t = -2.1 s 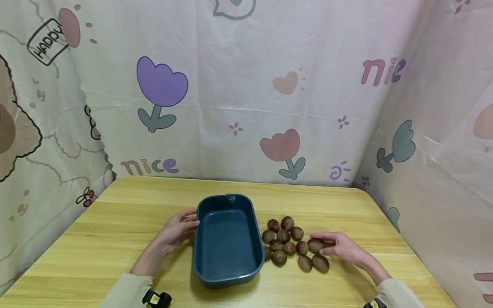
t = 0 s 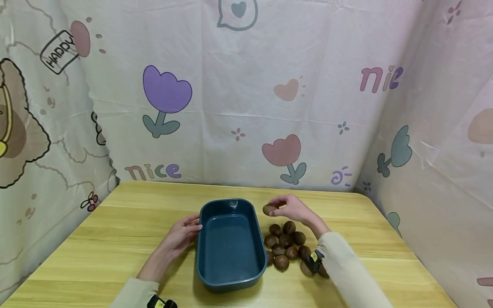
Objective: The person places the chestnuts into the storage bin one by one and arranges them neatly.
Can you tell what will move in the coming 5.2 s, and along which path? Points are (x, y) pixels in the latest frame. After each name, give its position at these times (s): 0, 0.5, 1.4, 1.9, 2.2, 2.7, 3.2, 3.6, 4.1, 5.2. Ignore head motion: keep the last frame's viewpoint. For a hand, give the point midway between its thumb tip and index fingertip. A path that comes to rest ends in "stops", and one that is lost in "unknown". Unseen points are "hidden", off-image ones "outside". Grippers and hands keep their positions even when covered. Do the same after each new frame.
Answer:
brown chestnut: (270, 210) (252, 198) (215, 206) (212, 218) (212, 220) stops
right hand: (265, 211) (246, 199) (209, 208) (206, 220) (206, 221) (206, 222) (203, 212) (212, 196) (246, 199) (286, 227)

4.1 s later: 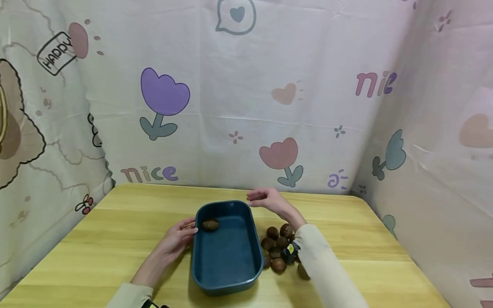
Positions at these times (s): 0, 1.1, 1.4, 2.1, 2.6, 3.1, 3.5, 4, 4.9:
brown chestnut: (287, 230) (287, 230) (286, 230) (285, 231) (282, 222) (270, 209) (256, 196) (234, 196) (222, 214)
right hand: (243, 201) (283, 230) (281, 230) (280, 233) (278, 224) (266, 209) (249, 196) (227, 196) (216, 213)

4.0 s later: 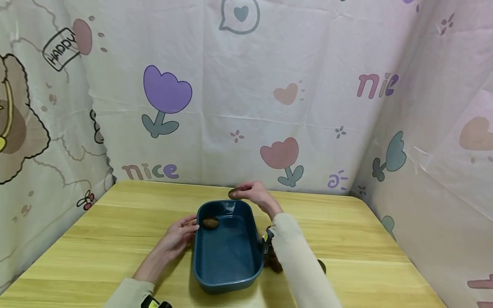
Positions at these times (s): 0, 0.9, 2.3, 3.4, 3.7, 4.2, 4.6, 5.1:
brown chestnut: (235, 194) (222, 212) (224, 219) stops
right hand: (227, 194) (217, 211) (218, 203) (259, 216) (269, 226) (276, 239) (276, 243) (275, 244)

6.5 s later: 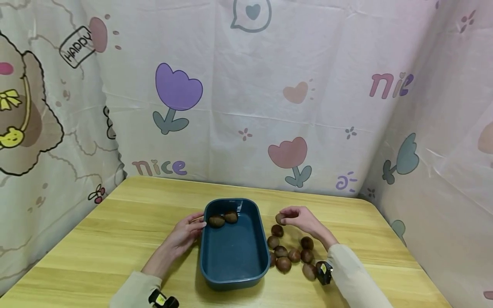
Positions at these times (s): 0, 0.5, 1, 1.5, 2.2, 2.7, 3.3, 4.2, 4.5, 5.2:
brown chestnut: (281, 218) (271, 206) (253, 200) (242, 208) (241, 212) (241, 212) (245, 220) stops
right hand: (277, 218) (266, 207) (246, 200) (235, 210) (232, 215) (233, 214) (234, 211) (273, 217) (288, 226) (303, 242)

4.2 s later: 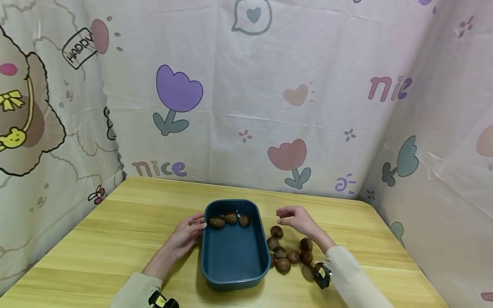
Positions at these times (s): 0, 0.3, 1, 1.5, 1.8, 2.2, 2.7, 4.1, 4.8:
brown chestnut: (306, 245) (306, 245) (307, 243) (308, 243) (307, 240) (298, 225) (279, 219) (217, 210) (215, 225)
right hand: (273, 218) (287, 227) (302, 243) (303, 247) (302, 243) (292, 229) (273, 223) (209, 214) (208, 229)

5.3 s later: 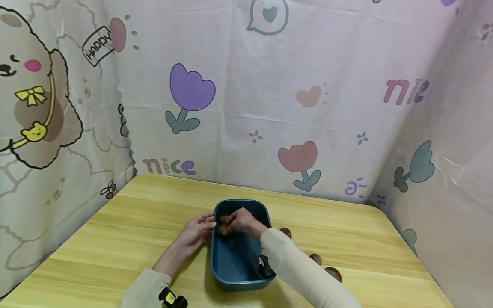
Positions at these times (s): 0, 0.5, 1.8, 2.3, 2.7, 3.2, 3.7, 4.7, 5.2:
brown chestnut: (334, 274) (334, 274) (334, 274) (334, 274) (334, 274) (334, 274) (333, 270) (306, 231) (283, 219)
right hand: (218, 232) (218, 231) (289, 230) (320, 257) (329, 271) (331, 276) (329, 273) (301, 232) (277, 221)

